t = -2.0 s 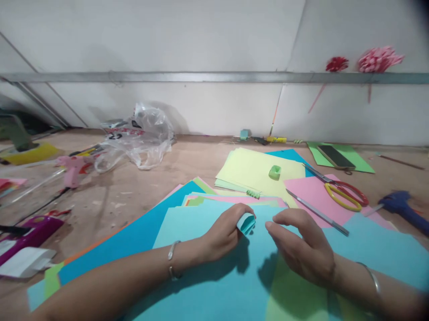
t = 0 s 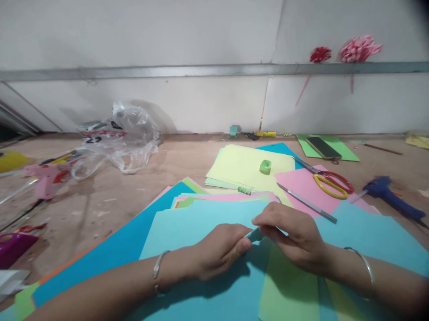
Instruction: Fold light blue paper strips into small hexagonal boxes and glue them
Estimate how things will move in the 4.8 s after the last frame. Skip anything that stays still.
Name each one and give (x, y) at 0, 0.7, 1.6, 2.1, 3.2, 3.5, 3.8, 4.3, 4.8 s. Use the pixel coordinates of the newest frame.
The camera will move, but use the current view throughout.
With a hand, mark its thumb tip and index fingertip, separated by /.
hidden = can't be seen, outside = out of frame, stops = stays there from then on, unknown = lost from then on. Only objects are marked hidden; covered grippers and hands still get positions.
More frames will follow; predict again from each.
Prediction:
light blue folded paper: (255, 235) (248, 233) (249, 223) (248, 220) (249, 224) (250, 225) (249, 232) (250, 224) (249, 219)
left hand: (253, 241)/(244, 255) (252, 241)/(245, 255) (251, 230)/(242, 229) (245, 222)/(238, 230) (243, 224)/(239, 227) (245, 223)/(238, 233) (250, 232)/(241, 239) (246, 225)/(236, 229) (243, 220)/(238, 223)
right hand: (266, 226)/(254, 228) (254, 230)/(250, 236) (254, 225)/(259, 235) (254, 223)/(255, 228) (261, 223)/(263, 228) (261, 222)/(255, 216) (254, 227)/(255, 233) (263, 219)/(261, 230) (262, 211)/(260, 221)

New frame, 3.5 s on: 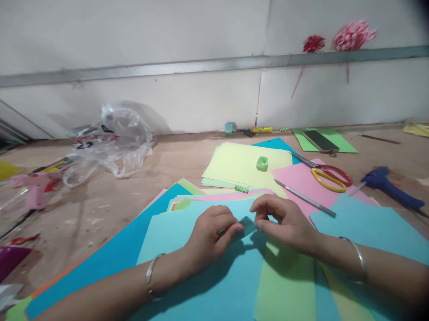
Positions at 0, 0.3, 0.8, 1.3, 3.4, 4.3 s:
left hand: (242, 223)/(235, 233) (248, 232)/(238, 239) (244, 225)/(234, 229) (241, 220)/(236, 223) (242, 234)/(255, 228) (212, 248)/(212, 257)
right hand: (259, 222)/(252, 215) (252, 227)/(252, 233) (261, 218)/(259, 230) (260, 210)/(258, 220) (258, 219)/(256, 227) (254, 215)/(255, 222)

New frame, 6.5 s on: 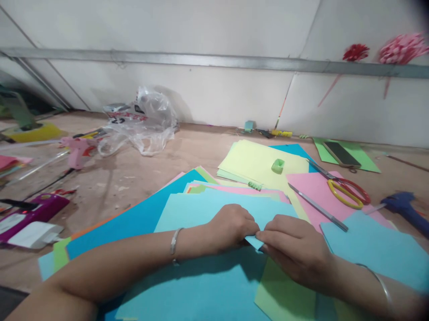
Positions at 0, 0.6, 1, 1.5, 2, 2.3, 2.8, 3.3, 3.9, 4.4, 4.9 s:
light blue folded paper: (255, 241) (253, 232) (253, 232) (256, 234) (263, 212) (262, 218) (257, 219) (258, 204) (257, 205) (256, 202) (254, 206)
left hand: (255, 236)/(245, 239) (264, 239)/(246, 238) (269, 248)/(250, 246) (272, 248)/(253, 249) (260, 222)/(255, 232) (258, 226)/(248, 234) (255, 222)/(247, 232) (245, 202)/(249, 201) (247, 203)/(250, 201) unknown
right hand: (266, 240)/(261, 248) (264, 236)/(257, 229) (273, 234)/(259, 234) (275, 232)/(267, 242) (277, 210)/(280, 227) (263, 214)/(262, 209) (267, 218)/(256, 223) (265, 212)/(261, 199) (268, 204)/(263, 208) (272, 200)/(267, 206) (271, 201)/(263, 201)

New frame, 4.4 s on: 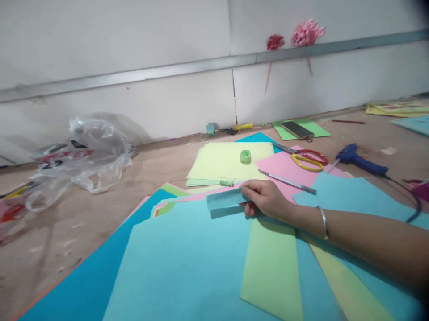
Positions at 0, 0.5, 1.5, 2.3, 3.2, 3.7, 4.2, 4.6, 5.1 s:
light blue folded paper: (227, 199) (227, 203) (222, 203) (226, 210) (232, 210) (229, 210) (223, 211) (227, 204) (227, 204)
right hand: (240, 190)/(240, 198) (240, 192)/(234, 195) (240, 198)/(231, 186) (239, 217)/(240, 221) (254, 217)/(243, 212) (255, 218)/(242, 212) (251, 209)/(250, 218) (242, 202)/(247, 209) (239, 203)/(238, 197)

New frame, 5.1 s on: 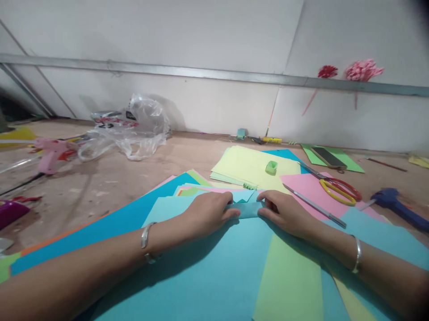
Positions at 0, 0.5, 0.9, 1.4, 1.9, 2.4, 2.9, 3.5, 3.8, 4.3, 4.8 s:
light blue folded paper: (247, 206) (243, 205) (241, 206) (244, 215) (255, 224) (240, 225) (249, 217) (252, 215) (248, 215) (247, 215) (250, 226)
left hand: (234, 211)/(227, 208) (231, 218)/(221, 204) (210, 222)/(199, 207) (222, 242)/(223, 214) (220, 207)/(229, 217) (219, 197)/(238, 207) (232, 220)/(232, 225) (237, 224)/(231, 211) (224, 226)/(218, 213) (221, 233)/(222, 212) (235, 229)/(237, 230)
right hand: (259, 209)/(258, 204) (268, 213)/(261, 200) (276, 212)/(263, 202) (272, 215)/(259, 207) (283, 189)/(264, 190) (262, 223)/(257, 228) (259, 216)/(250, 209) (270, 224)/(271, 216) (278, 224)/(278, 218) (271, 225)/(272, 216) (275, 230)/(271, 237)

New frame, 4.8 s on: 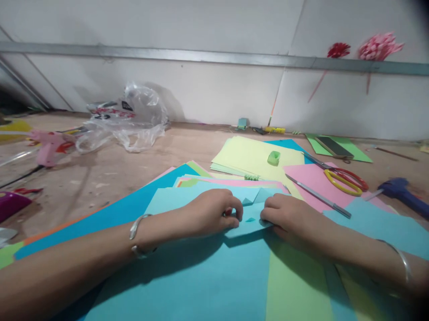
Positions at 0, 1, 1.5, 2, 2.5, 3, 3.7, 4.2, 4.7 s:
light blue folded paper: (251, 217) (247, 219) (247, 212) (244, 192) (255, 218) (251, 226) (248, 233) (252, 233) (255, 244)
left hand: (236, 219)/(237, 221) (240, 214)/(246, 205) (233, 203)/(248, 201) (274, 221)/(267, 224) (258, 217)/(263, 207) (256, 203)/(253, 205) (246, 205)/(241, 197) (247, 194)/(247, 194) (246, 214)/(258, 202)
right hand: (277, 220)/(273, 228) (256, 242)/(256, 229) (260, 220)/(261, 223) (258, 229)/(249, 217) (267, 191)/(273, 184) (265, 206)/(261, 212) (266, 212)/(258, 216) (266, 205)/(258, 207) (259, 214)/(254, 209)

